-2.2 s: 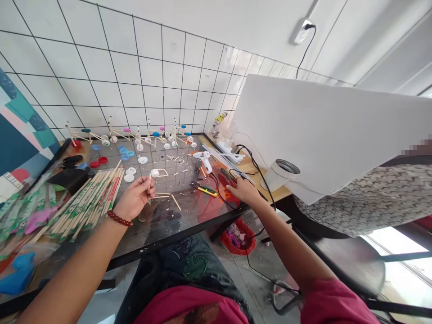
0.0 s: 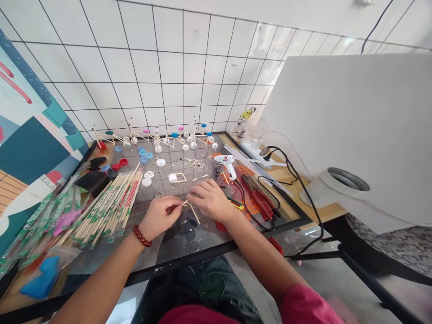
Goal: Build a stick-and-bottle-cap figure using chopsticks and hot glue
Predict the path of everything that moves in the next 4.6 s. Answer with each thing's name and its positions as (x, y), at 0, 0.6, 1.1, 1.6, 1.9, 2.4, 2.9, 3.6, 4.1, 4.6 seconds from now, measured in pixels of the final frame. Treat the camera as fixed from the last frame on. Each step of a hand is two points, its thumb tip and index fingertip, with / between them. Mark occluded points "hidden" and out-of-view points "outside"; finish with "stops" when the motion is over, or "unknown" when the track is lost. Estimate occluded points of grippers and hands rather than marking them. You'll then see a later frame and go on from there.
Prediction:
short wooden stick: (184, 202) (184, 204) (186, 189) (180, 197) (180, 198) (183, 196) (181, 193) (178, 196) (184, 201) (179, 207)
left hand: (185, 208)/(187, 209) (185, 208)/(181, 211) (166, 192)/(163, 194) (179, 199)/(179, 196) (177, 200)/(179, 202) (176, 198)/(172, 198) (177, 193)/(172, 193) (174, 192)/(169, 206) (184, 203)/(173, 217) (152, 190)/(159, 197)
right hand: (191, 199)/(187, 199) (190, 199)/(183, 202) (184, 195)/(185, 196) (182, 202)/(182, 203) (182, 201)/(180, 204) (183, 198)/(180, 206) (185, 197)/(184, 192) (184, 193)/(186, 202) (187, 195)/(187, 199) (184, 203)/(193, 215)

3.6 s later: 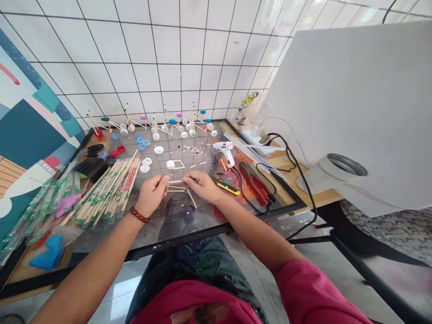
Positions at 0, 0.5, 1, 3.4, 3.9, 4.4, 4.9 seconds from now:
short wooden stick: (175, 182) (181, 185) (176, 192) (172, 195) (172, 195) (172, 195) (176, 205)
small black piece: hidden hidden hidden hidden (186, 179) (149, 188) (144, 191)
left hand: (171, 177)/(166, 190) (180, 186)/(170, 200) (148, 174)/(156, 181) (155, 198)/(161, 196) (190, 176)/(189, 180) (148, 188)/(149, 190) (166, 203)/(177, 209)
right hand: (181, 178)/(183, 187) (184, 180)/(184, 184) (181, 188)/(190, 199) (224, 175)/(223, 177) (188, 182)/(186, 184) (231, 165)/(236, 167) (222, 160)/(227, 161)

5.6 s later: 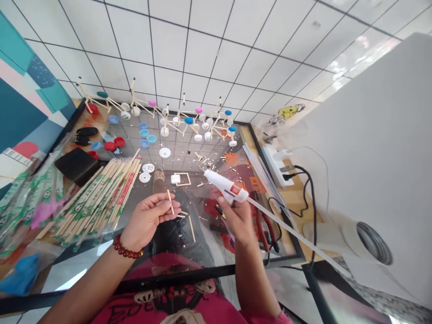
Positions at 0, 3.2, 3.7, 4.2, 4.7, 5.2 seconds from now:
white hot glue gun: (227, 186) (206, 221) (205, 222) (203, 216) (196, 223) (199, 223)
left hand: (176, 203)/(172, 198) (171, 203)/(163, 206) (169, 203)/(161, 204) (167, 197)/(163, 208) (169, 197)/(164, 211) (169, 195)/(163, 216)
right hand: (218, 197)/(216, 190) (206, 224)/(202, 217) (205, 225)/(201, 216) (205, 223)/(201, 211) (205, 224)/(198, 213) (205, 225)/(197, 212)

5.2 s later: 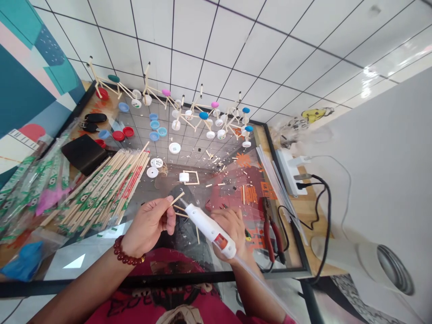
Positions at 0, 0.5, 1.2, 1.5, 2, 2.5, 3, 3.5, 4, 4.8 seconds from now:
short wooden stick: (177, 199) (177, 199) (177, 200) (176, 199) (175, 195) (174, 192) (174, 193) (173, 194) (172, 190) (186, 225)
white hot glue gun: (211, 230) (213, 227) (212, 229) (211, 225) (253, 192) (261, 186) (256, 184) (261, 186) (253, 183) (258, 189)
left hand: (179, 196)/(170, 216) (180, 196)/(167, 217) (181, 196)/(167, 218) (179, 195)/(167, 216) (175, 195)/(170, 208) (173, 200)/(168, 202) (176, 202)/(170, 203) (176, 205)/(169, 203) (173, 200)/(168, 201) (189, 241)/(184, 242)
right hand: (214, 229)/(207, 216) (215, 230)/(209, 220) (213, 231)/(208, 221) (213, 228)/(208, 218) (239, 199)/(240, 195) (253, 189)/(252, 187) (248, 186)/(249, 186) (247, 190)/(252, 187) (244, 189)/(250, 182) (184, 243)/(178, 229)

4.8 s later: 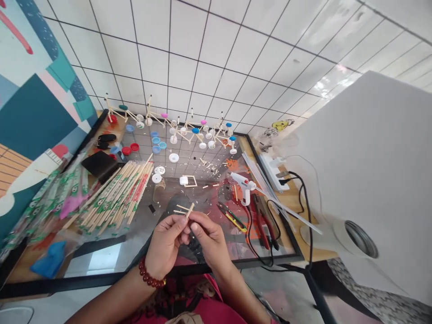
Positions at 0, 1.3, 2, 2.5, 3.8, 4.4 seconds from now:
short wooden stick: (190, 212) (188, 195) (204, 186) (198, 189) (194, 192) (186, 196)
small black piece: (152, 208) hidden hidden (183, 188) stops
left hand: (193, 219)/(189, 227) (170, 193)/(165, 188) (187, 203)/(189, 208) (183, 194)/(180, 190) (186, 193)/(181, 193) (185, 195)/(184, 194)
right hand: (190, 225)/(184, 216) (196, 195)/(191, 197) (210, 189)/(206, 189) (206, 193)/(202, 193) (201, 198)/(198, 198) (193, 201)/(190, 203)

